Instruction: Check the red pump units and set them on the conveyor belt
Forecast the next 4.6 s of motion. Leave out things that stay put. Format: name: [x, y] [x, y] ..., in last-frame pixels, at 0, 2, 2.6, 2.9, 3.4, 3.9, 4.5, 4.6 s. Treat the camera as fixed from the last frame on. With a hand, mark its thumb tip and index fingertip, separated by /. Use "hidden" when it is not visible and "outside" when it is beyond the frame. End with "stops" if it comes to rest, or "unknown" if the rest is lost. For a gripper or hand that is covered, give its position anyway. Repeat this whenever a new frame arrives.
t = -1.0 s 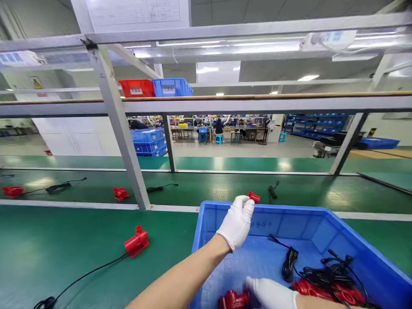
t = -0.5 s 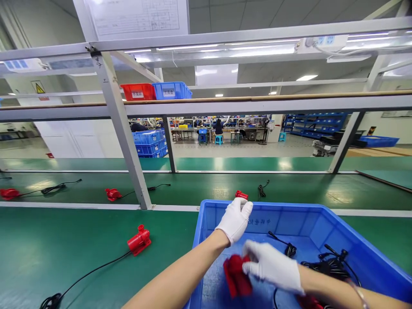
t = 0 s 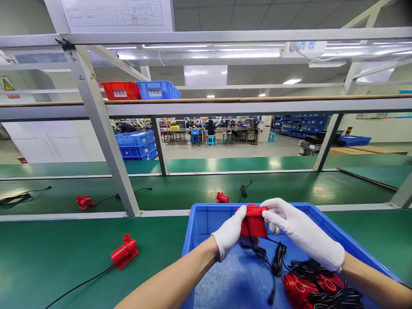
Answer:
red pump with black cord: [254, 221] [313, 148] [207, 189] stops
red pump with black cord: [299, 290] [299, 290] [299, 290] [299, 290] [273, 254] [259, 220] [264, 216] [265, 214]
left hand: [245, 204]/[260, 222] [246, 206]/[239, 201] [251, 221]/[242, 212] [258, 222]/[251, 215] [262, 224]/[256, 218] [249, 205]/[262, 212] [247, 204]/[255, 194] [248, 204]/[265, 197]
right hand: [262, 212]/[261, 211] [310, 158]/[311, 156] [280, 189]/[280, 186] [281, 221]/[283, 224] [282, 246]/[282, 246] [264, 224]/[262, 217] [266, 229]/[267, 208] [267, 228]/[269, 205]

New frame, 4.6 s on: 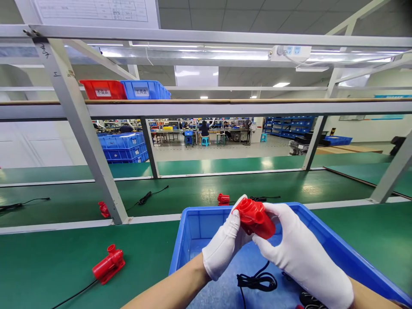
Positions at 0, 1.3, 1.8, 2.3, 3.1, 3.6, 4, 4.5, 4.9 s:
red pump with black cord: [256, 218] [295, 180] [292, 157] [174, 197] stops
red pump with black cord: hidden hidden hidden hidden outside [277, 244] [254, 216] [263, 219] [267, 217]
left hand: [238, 208]/[255, 200] [266, 241]/[269, 233] [259, 255]/[256, 248] [262, 261]/[257, 248] [267, 268]/[266, 252] [275, 258]/[259, 224] [245, 214]/[259, 214] [259, 222]/[272, 215] [258, 223]/[267, 214]
right hand: [257, 232]/[259, 208] [294, 189]/[298, 193] [291, 168]/[294, 168] [274, 187]/[274, 184] outside [283, 235]/[284, 235] [268, 217]/[261, 205] [265, 234]/[263, 212] [272, 232]/[268, 211]

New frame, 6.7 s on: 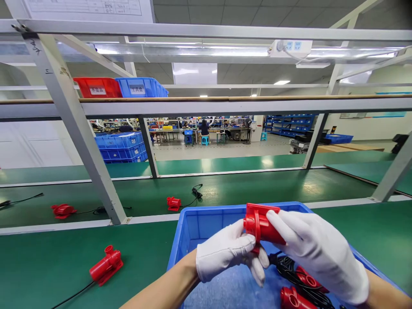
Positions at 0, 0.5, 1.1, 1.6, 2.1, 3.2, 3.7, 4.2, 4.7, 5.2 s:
red pump with black cord: [263, 224] [331, 134] [263, 194] [181, 197] stops
red pump with black cord: [308, 279] [308, 279] [302, 288] [296, 295] [268, 233] [265, 226] [270, 225] [267, 223] [267, 228] [346, 127]
left hand: [260, 238]/[271, 233] [264, 254]/[263, 236] [251, 254]/[251, 239] [265, 262]/[263, 244] [264, 244]/[259, 224] [262, 233]/[272, 221] [255, 223]/[257, 226] [259, 233]/[259, 245] [270, 247]/[269, 250] [261, 257]/[264, 249]
right hand: [285, 232]/[268, 219] [323, 140]/[338, 141] [264, 196]/[264, 193] [289, 295]/[287, 284] [275, 226]/[277, 228] [265, 242]/[266, 219] [277, 237]/[276, 216] [289, 231]/[275, 223] [295, 233]/[273, 225] [335, 137]/[351, 132]

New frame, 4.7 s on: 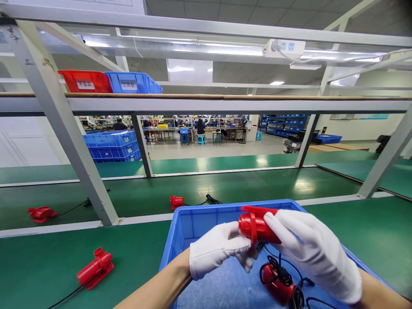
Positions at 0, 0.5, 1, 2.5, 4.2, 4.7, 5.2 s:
red pump with black cord: [259, 226] [334, 127] [270, 188] [196, 195] stops
red pump with black cord: [277, 284] [277, 284] hidden [261, 244] [254, 248] [260, 234] hidden
left hand: [261, 244]/[261, 247] [254, 254]/[256, 246] [240, 253]/[240, 250] [264, 257]/[260, 255] [264, 248]/[256, 242] [263, 235]/[264, 227] [250, 243]/[253, 240]
right hand: [286, 230]/[265, 222] [325, 137]/[339, 132] [272, 192]/[273, 190] [263, 229]/[262, 230] [276, 241]/[267, 234] [255, 249]/[255, 226] unknown

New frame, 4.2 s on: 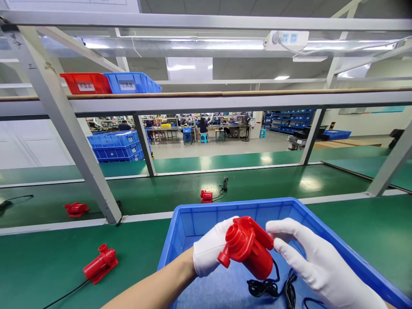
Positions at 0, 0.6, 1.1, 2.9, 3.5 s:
red pump with black cord: [248, 247] [256, 233] hidden [259, 208] [259, 208]
left hand: [259, 247]/[253, 241] [260, 234]/[261, 226] [248, 242]/[252, 238] [172, 273]/[163, 249] [209, 212]/[245, 235]
right hand: [273, 240]/[265, 233] [253, 248]/[253, 225] unknown

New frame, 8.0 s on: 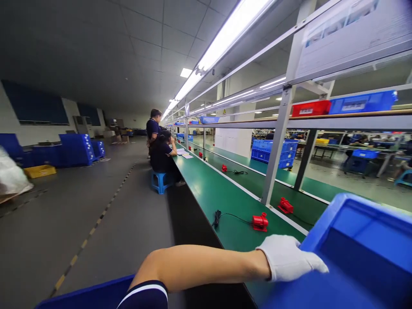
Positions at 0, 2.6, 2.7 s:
large blue plastic bin: [354, 266] hidden [73, 303]

